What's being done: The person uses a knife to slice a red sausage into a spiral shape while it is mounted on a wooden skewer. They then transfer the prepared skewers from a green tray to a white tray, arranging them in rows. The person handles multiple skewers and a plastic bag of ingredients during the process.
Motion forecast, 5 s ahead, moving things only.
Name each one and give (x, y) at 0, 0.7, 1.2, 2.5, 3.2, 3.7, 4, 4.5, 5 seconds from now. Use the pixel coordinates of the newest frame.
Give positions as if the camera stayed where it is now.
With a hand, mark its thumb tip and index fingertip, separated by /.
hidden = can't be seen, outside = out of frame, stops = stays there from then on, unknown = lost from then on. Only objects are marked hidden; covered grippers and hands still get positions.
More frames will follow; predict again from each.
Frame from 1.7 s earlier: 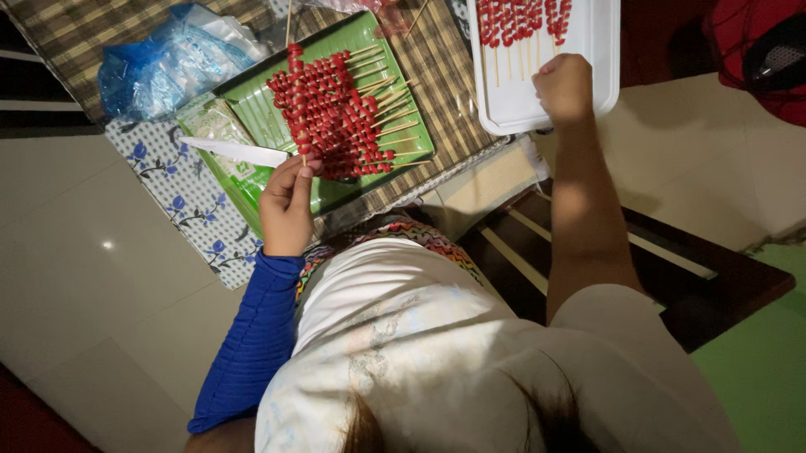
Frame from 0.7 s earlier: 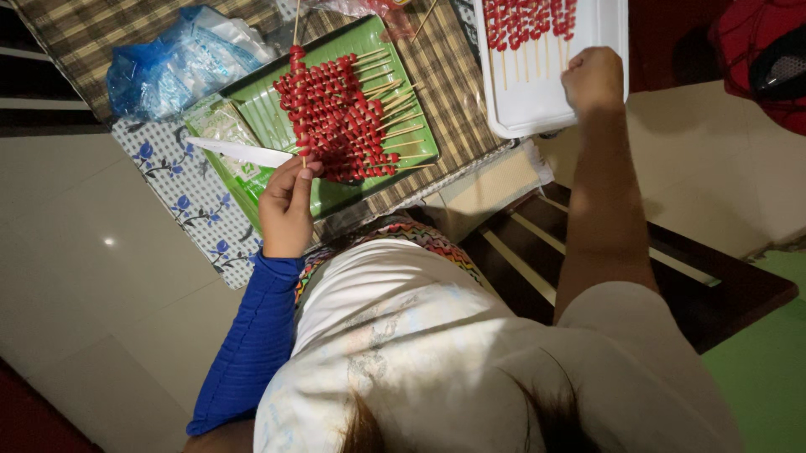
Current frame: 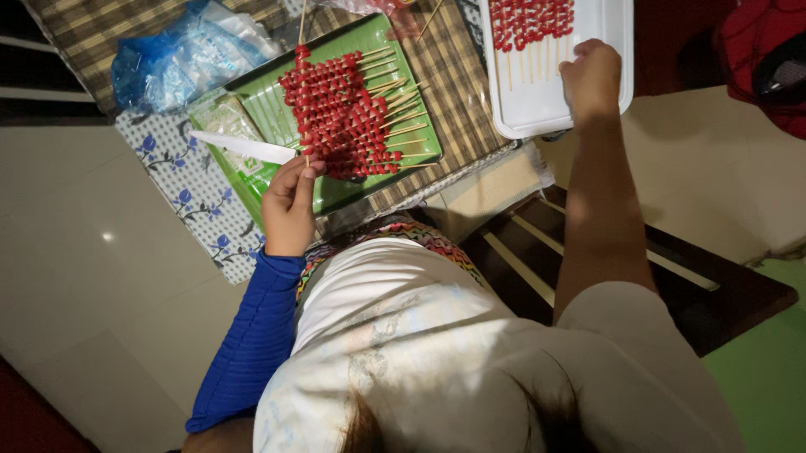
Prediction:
red sausage skewer: (305, 93) (291, 100) (293, 105) (347, 56) hidden hidden hidden hidden hidden
bunch of red sausage skewers: (360, 120) (360, 120) (355, 118) (365, 64) (576, 14) (581, 6) (579, 7) (567, 3) (567, 3)
left hand: (310, 171)/(318, 166) (303, 173)/(315, 165) (305, 176)/(317, 169) (380, 122)/(390, 127) (397, 139)/(398, 114) (353, 158)/(350, 135) (343, 162)/(340, 140) (324, 167)/(321, 147) (292, 179)/(294, 165)
right hand: (565, 67)/(575, 54) (404, 100)/(391, 78) (398, 94)/(390, 88) (389, 127)/(377, 127) (572, 57)/(561, 59) (576, 39)/(573, 47) (582, 47)/(593, 45) (567, 32)/(585, 7) (385, 126)/(370, 93)

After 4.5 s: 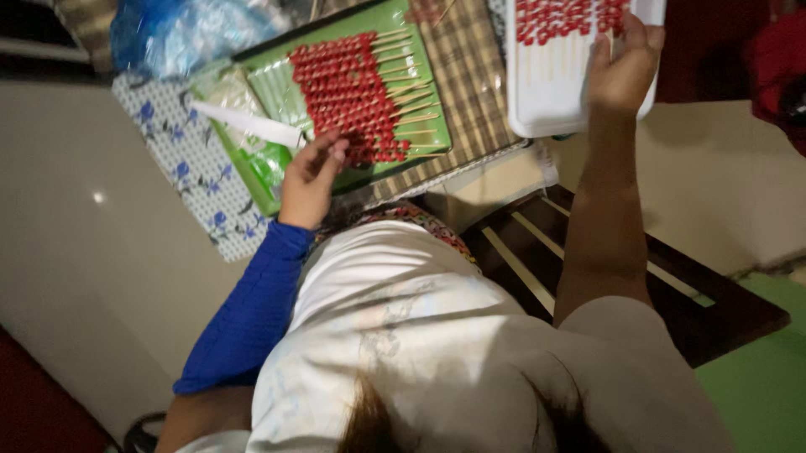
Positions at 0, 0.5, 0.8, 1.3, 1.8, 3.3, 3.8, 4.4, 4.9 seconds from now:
bunch of red sausage skewers: hidden (355, 123) (353, 119) (351, 117) (352, 108) (588, 17) (596, 24) (594, 24) (589, 20)
left hand: (337, 154)/(334, 134) (303, 164)/(306, 150) (294, 172)/(298, 159) (298, 172)/(303, 159) (295, 172)/(303, 162) (305, 165)/(310, 153) (308, 167)/(311, 154) (307, 174)/(311, 160) (308, 175)/(311, 162)
right hand: (594, 39)/(615, 15) (403, 118)/(390, 83) (404, 106)/(401, 92) (403, 107)/(397, 93) (413, 95)/(405, 91) (568, 49)/(588, 41) (599, 57)/(603, 46) (586, 56)/(582, 56) (554, 53)/(560, 63)

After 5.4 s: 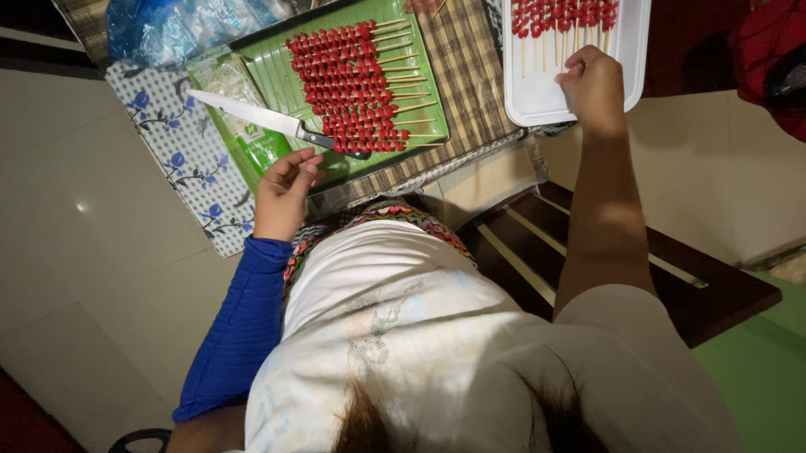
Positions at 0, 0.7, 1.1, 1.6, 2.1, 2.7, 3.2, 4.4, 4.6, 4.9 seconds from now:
bunch of red sausage skewers: (350, 99) (350, 99) (350, 94) (349, 95) (349, 93) (436, 28) (543, 11) stops
left hand: (311, 167)/(313, 153) (308, 166)/(310, 151) (297, 174)/(297, 159) (298, 174)/(300, 159) (295, 173)/(301, 159) (298, 167)/(308, 156) (303, 165)/(313, 155) (310, 168)/(314, 157) stops
right hand: (558, 78)/(569, 69) (418, 112)/(419, 75) (406, 98)/(399, 69) (401, 95)/(398, 77) (397, 93)/(409, 93) (475, 74)/(474, 69) (541, 46)/(540, 56) (546, 54)/(545, 55) (536, 58)/(541, 52) (495, 80)/(493, 71)

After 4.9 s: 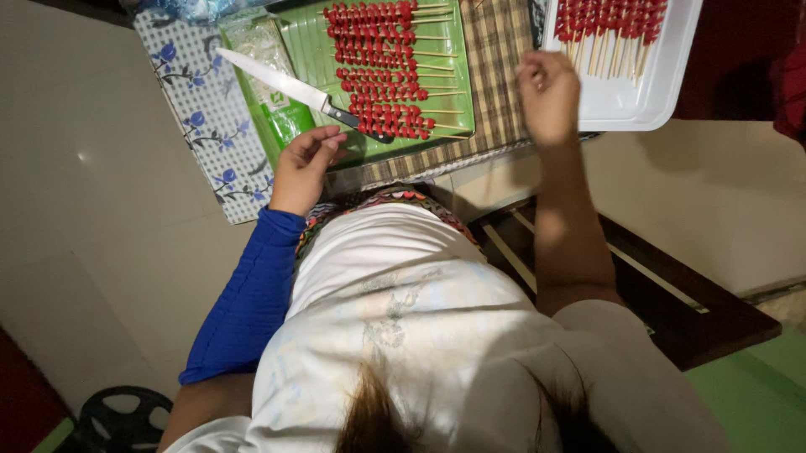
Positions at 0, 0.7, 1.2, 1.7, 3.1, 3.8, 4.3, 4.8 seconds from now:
bunch of red sausage skewers: (394, 121) (394, 121) (394, 121) (394, 121) (382, 104) (387, 109) (546, 29) (562, 11)
left hand: (332, 145)/(336, 133) (321, 154)/(327, 144) (324, 156)/(329, 145) (321, 152)/(327, 141) (313, 161)/(318, 149) (314, 161)/(320, 149) stops
right hand: (524, 73)/(523, 64) (554, 62)/(562, 61) (544, 46)/(546, 55) (544, 48)/(547, 41) (424, 105)/(426, 85) (440, 103)/(427, 92) (543, 68)/(537, 58) (559, 36)/(575, 29)

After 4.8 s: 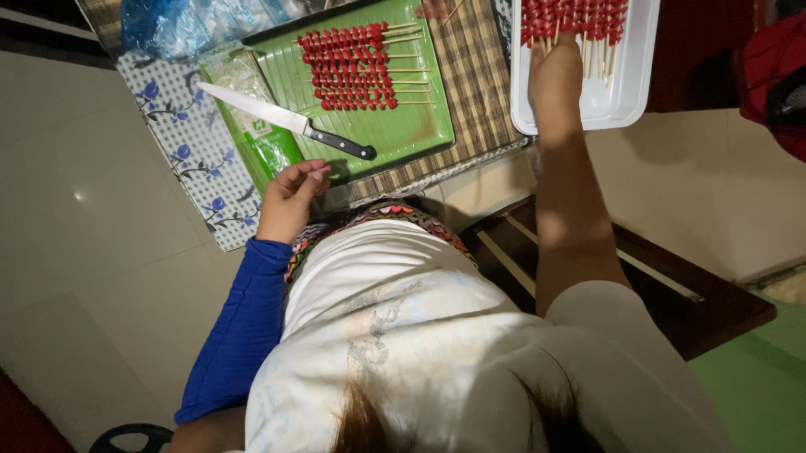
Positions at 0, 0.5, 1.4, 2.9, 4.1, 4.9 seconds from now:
bunch of red sausage skewers: (351, 79) (351, 79) (351, 79) (473, 46) (598, 35) (604, 14)
right hand: (543, 45)/(558, 37) (576, 64)/(570, 56) (412, 118)/(407, 68) (517, 95)/(505, 101) (600, 69)/(601, 63) (418, 69)/(401, 22)

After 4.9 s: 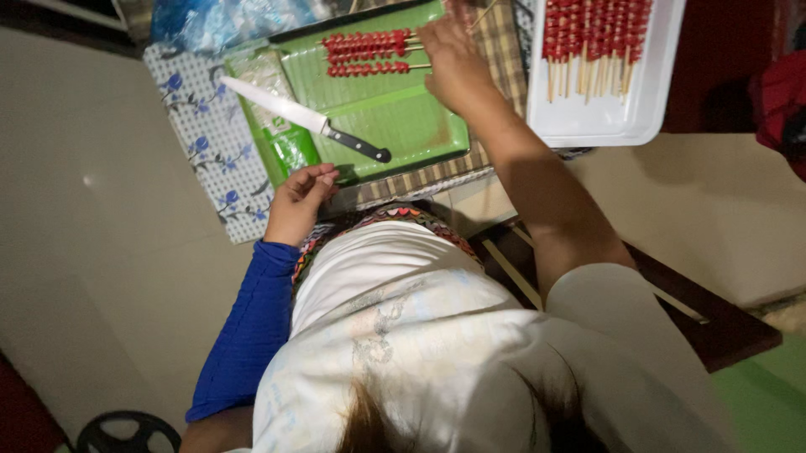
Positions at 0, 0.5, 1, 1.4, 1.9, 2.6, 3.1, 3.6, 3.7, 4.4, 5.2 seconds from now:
bunch of red sausage skewers: (370, 52) (368, 56) (365, 68) (374, 64) (374, 65) (377, 71) (606, 52) (634, 41) stops
left hand: (325, 180)/(330, 170) (325, 185)/(330, 175) (374, 130)/(376, 118) (407, 96)/(398, 97) (398, 88)/(394, 90) (297, 86)/(304, 87) (279, 110)/(286, 110) (295, 109)/(301, 110) (295, 111)/(301, 112) (302, 117)/(307, 119) (308, 122)/(312, 125)
right hand: (436, 74)/(422, 27) (429, 71)/(430, 59) (410, 72)/(414, 76) (416, 74)/(420, 84) (416, 83)/(416, 95) (414, 109)/(414, 115) (598, 101)/(590, 112) (635, 67)/(624, 71) (632, 68)/(632, 73) (627, 76)/(627, 79) (590, 91)/(593, 96)

